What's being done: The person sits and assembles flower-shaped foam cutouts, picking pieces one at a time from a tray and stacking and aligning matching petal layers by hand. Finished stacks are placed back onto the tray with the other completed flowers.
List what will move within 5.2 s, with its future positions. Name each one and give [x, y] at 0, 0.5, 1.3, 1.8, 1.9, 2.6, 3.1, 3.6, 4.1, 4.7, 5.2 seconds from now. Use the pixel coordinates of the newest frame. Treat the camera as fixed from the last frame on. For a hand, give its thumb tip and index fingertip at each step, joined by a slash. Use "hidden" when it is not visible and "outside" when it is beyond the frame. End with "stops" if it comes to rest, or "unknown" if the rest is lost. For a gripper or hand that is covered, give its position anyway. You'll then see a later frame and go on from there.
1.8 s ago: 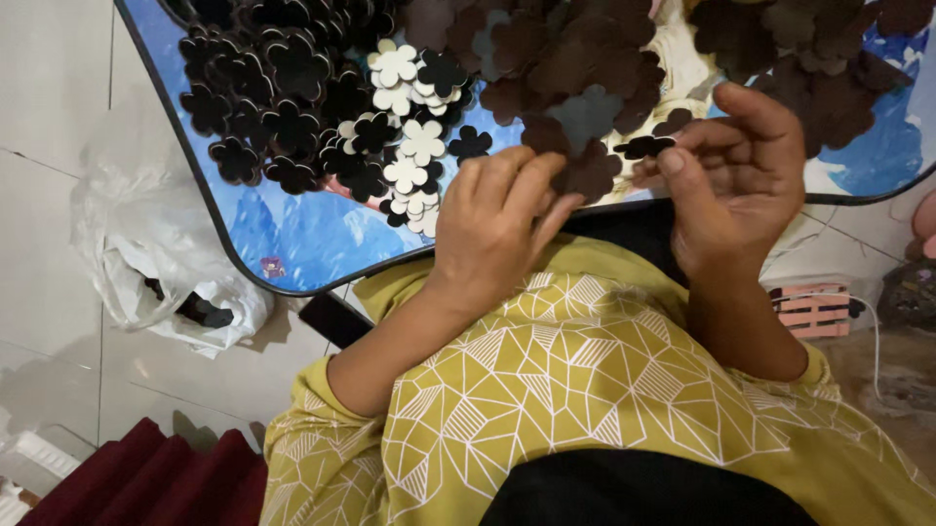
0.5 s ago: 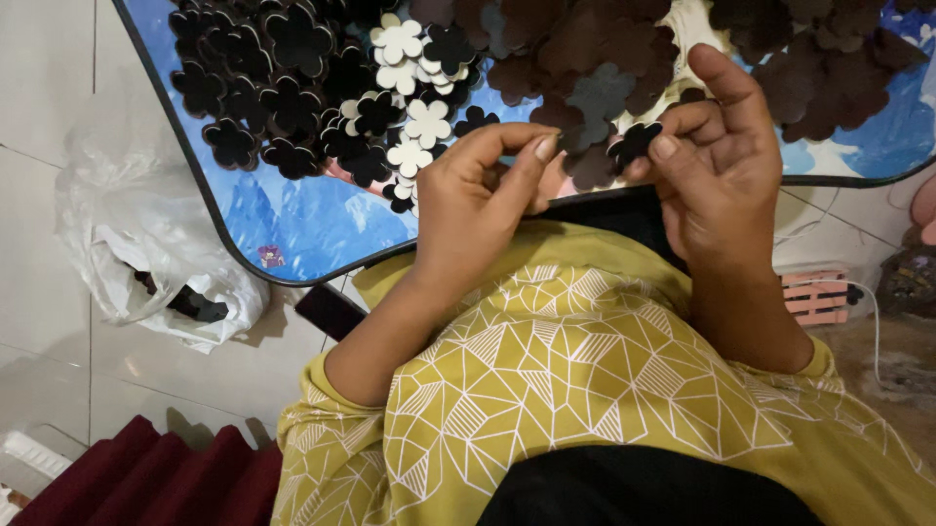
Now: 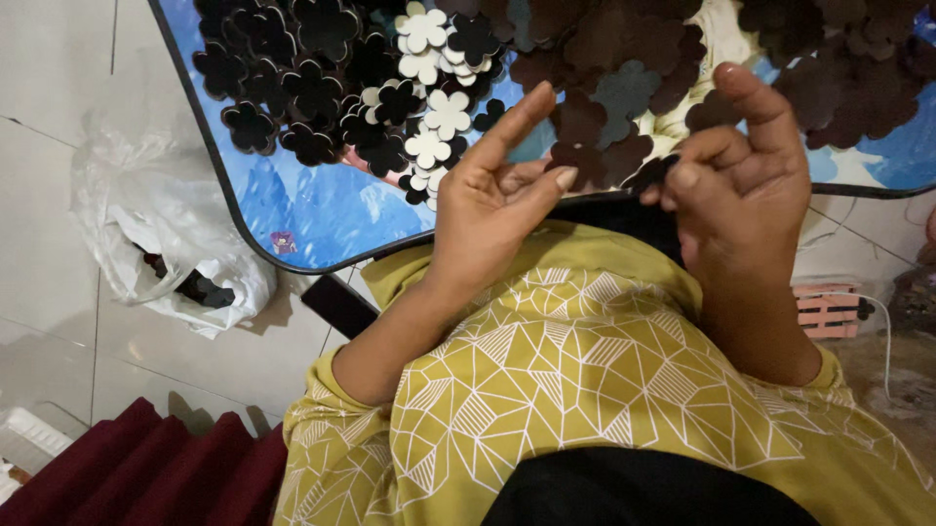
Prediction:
black flower cutout with white back: [651, 175] [618, 190] [605, 189] [604, 186] [602, 186] [587, 184] [586, 198] [587, 207] [594, 207] [603, 213] [607, 212]
brown flower cutout: [576, 165] [594, 180] [602, 182] [603, 182] [601, 181] [587, 180] [586, 193] [588, 203] [594, 203] [603, 209] [607, 208]
left hand: [555, 186]/[536, 110] [571, 184]/[578, 122] [568, 189]/[580, 129] [587, 201]/[580, 124] [588, 211]/[577, 130] [571, 194]/[560, 124] [583, 206]/[578, 145] [585, 217]/[584, 157] [591, 215]/[590, 160] [588, 217]/[582, 152] [597, 231]/[590, 156]
right hand: [681, 170]/[723, 87] [650, 191]/[697, 102] [633, 187]/[677, 98] [628, 183]/[674, 96] [628, 182]/[674, 94] [627, 186]/[663, 93] [625, 201]/[667, 105] [625, 202]/[662, 107] [621, 215]/[664, 107] [624, 215]/[666, 115] [633, 206]/[666, 117]

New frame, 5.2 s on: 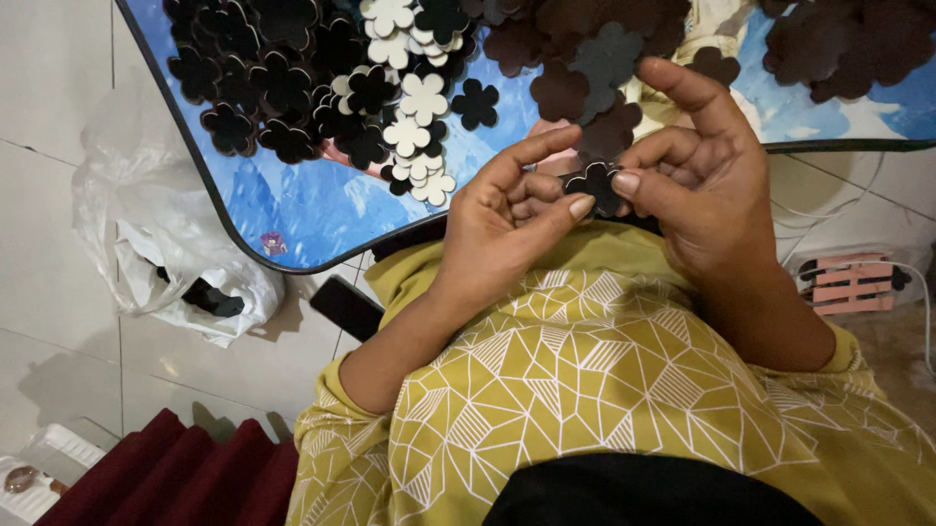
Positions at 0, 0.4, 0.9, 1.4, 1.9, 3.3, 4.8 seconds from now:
left hand: [585, 208]/[574, 129] [566, 188]/[550, 114] [581, 207]/[557, 115] [585, 202]/[560, 114] [571, 198]/[551, 121] [435, 7]/outside [488, 91]/[468, 8]
right hand: [623, 178]/[652, 80] [629, 186]/[667, 84] [634, 182]/[678, 85] [632, 199]/[688, 90] [600, 221]/[652, 99] outside [616, 116]/[572, 100]

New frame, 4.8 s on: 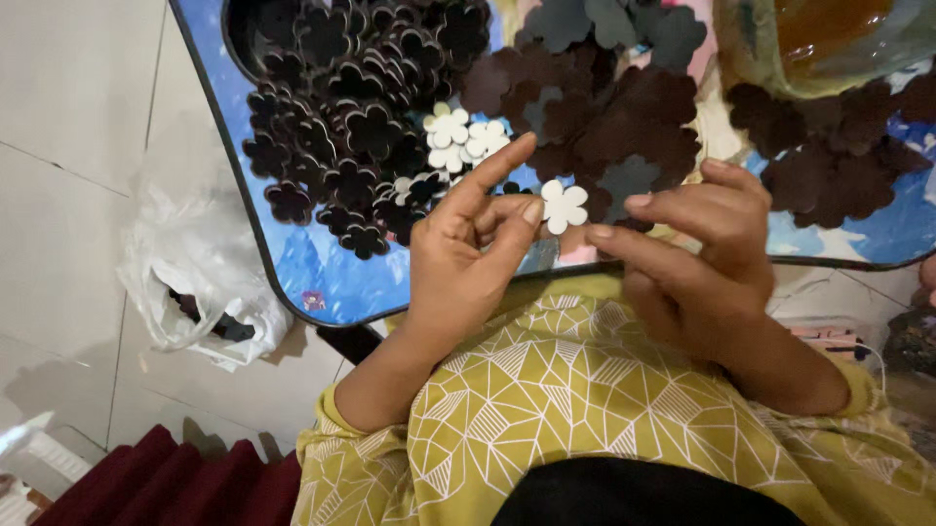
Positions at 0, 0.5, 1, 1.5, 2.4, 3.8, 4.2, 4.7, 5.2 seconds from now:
black flower cutout with white back: [563, 206] [570, 228] [569, 233] [573, 249] [655, 234] [595, 278] stops
left hand: [534, 215]/[522, 144] [544, 240]/[536, 165] [543, 240]/[532, 165] [544, 252]/[541, 180] [583, 218]/[575, 182] [567, 269]/[583, 230] [565, 268]/[587, 230] [581, 292]/[578, 220] [580, 288]/[575, 216]
right hand: [639, 251]/[606, 240] [589, 249]/[572, 241] [598, 251]/[581, 245] [649, 259]/[636, 251] [681, 244]/[752, 206] [625, 270]/[650, 204] [625, 268]/[650, 204] [621, 267]/[647, 206] [614, 266]/[643, 206]

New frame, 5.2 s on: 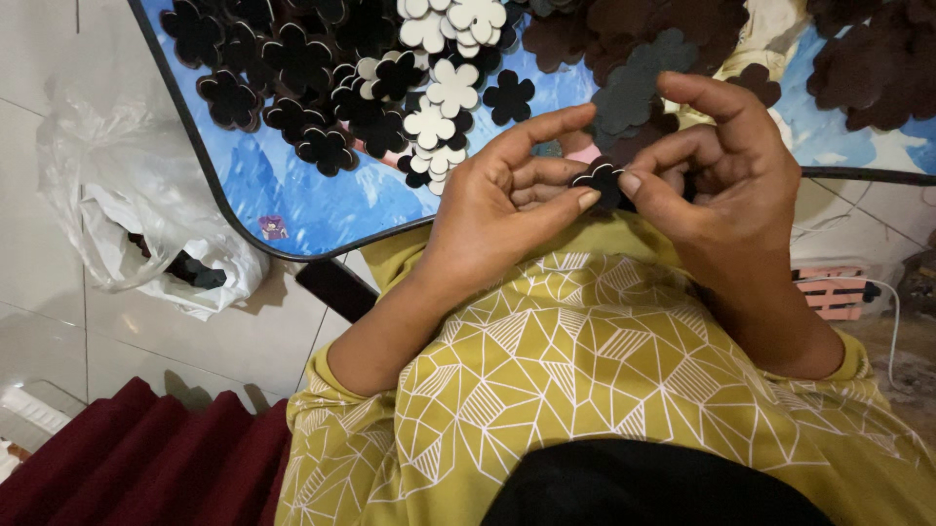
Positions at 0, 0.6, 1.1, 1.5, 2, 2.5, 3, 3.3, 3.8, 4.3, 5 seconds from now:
left hand: [588, 200]/[584, 111] [580, 197]/[576, 107] [585, 200]/[581, 114] [588, 200]/[581, 113] [588, 203]/[582, 112] [591, 199]/[586, 118] [594, 190]/[586, 119] [598, 209]/[597, 128] [604, 208]/[598, 133] [600, 206]/[596, 138] [589, 186]/[581, 125]
right hand: [630, 176]/[671, 95] [648, 177]/[675, 96] [623, 184]/[664, 100] [622, 186]/[665, 96] [624, 194]/[670, 93] [618, 190]/[666, 96] [610, 214]/[658, 99] [631, 189]/[690, 83] [629, 184]/[684, 84] [629, 180]/[687, 78] [639, 184]/[697, 65]

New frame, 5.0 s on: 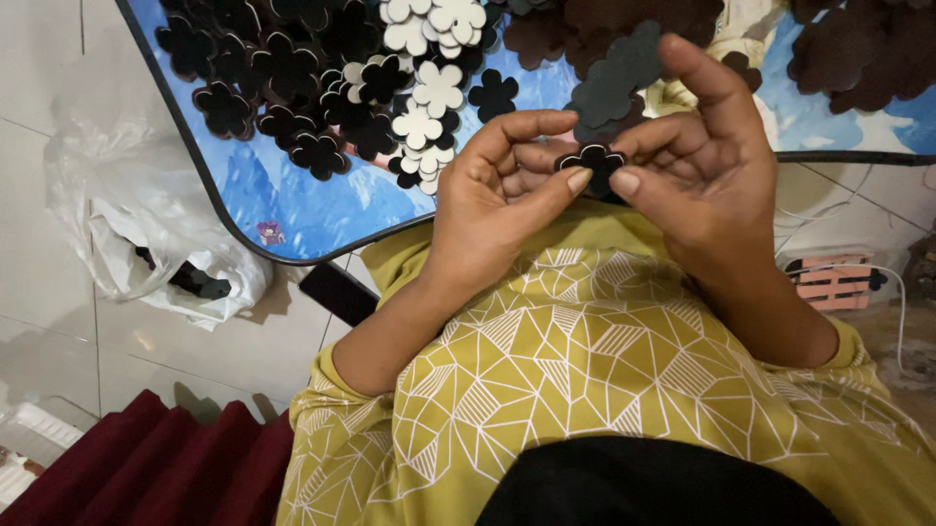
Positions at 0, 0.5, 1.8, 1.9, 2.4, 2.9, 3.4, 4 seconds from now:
left hand: [575, 178]/[565, 118] [583, 185]/[579, 131] [351, 46]/outside [401, 17]/outside [515, 113]/[499, 34] [511, 97]/[498, 25] [504, 82]/[490, 72] [504, 162]/[512, 115]
right hand: [624, 174]/[674, 54] [612, 183]/[670, 51] [818, 9]/outside outside outside outside [811, 17]/outside outside

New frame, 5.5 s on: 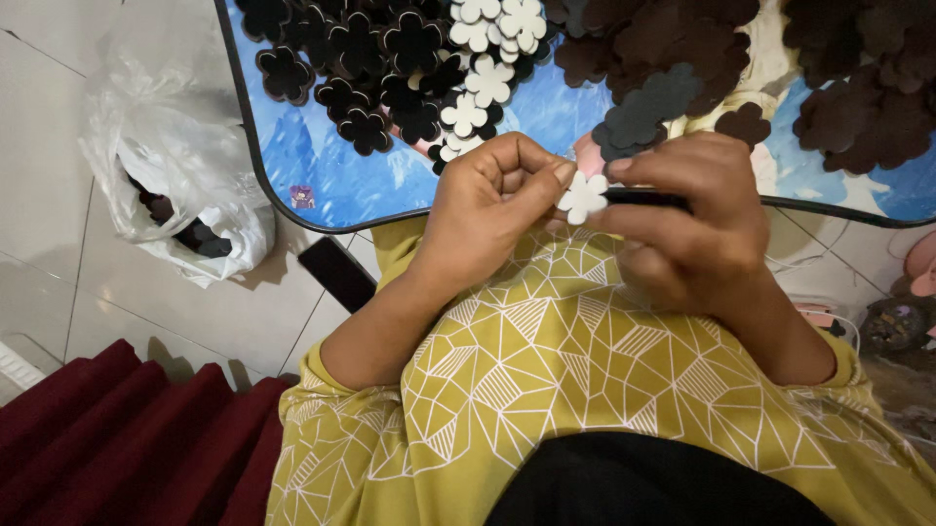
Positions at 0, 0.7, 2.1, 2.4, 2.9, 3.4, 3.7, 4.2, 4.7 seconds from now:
black flower cutout with white back: [582, 196] [580, 196] [728, 146] [726, 150] [672, 179] [614, 186] [606, 185] [598, 183] [590, 181]
brown flower cutout: hidden hidden [659, 149] [663, 149] [621, 170] [608, 172] [602, 175] [597, 177] [591, 175]
left hand: [562, 172]/[562, 179] [559, 171]/[562, 178] [648, 156]/[652, 116] [655, 146]/[657, 114] [598, 142]/[591, 155] [579, 153]/[578, 165] [575, 155]/[577, 165] [559, 145]/[566, 168] [580, 177]/[566, 166]
right hand: [629, 229]/[600, 214] [621, 234]/[598, 218] [754, 161]/[826, 108] [753, 163]/[824, 111] [710, 174]/[760, 100] [644, 180]/[680, 105] [639, 179]/[675, 100] [629, 179]/[665, 101] [617, 181]/[657, 103]

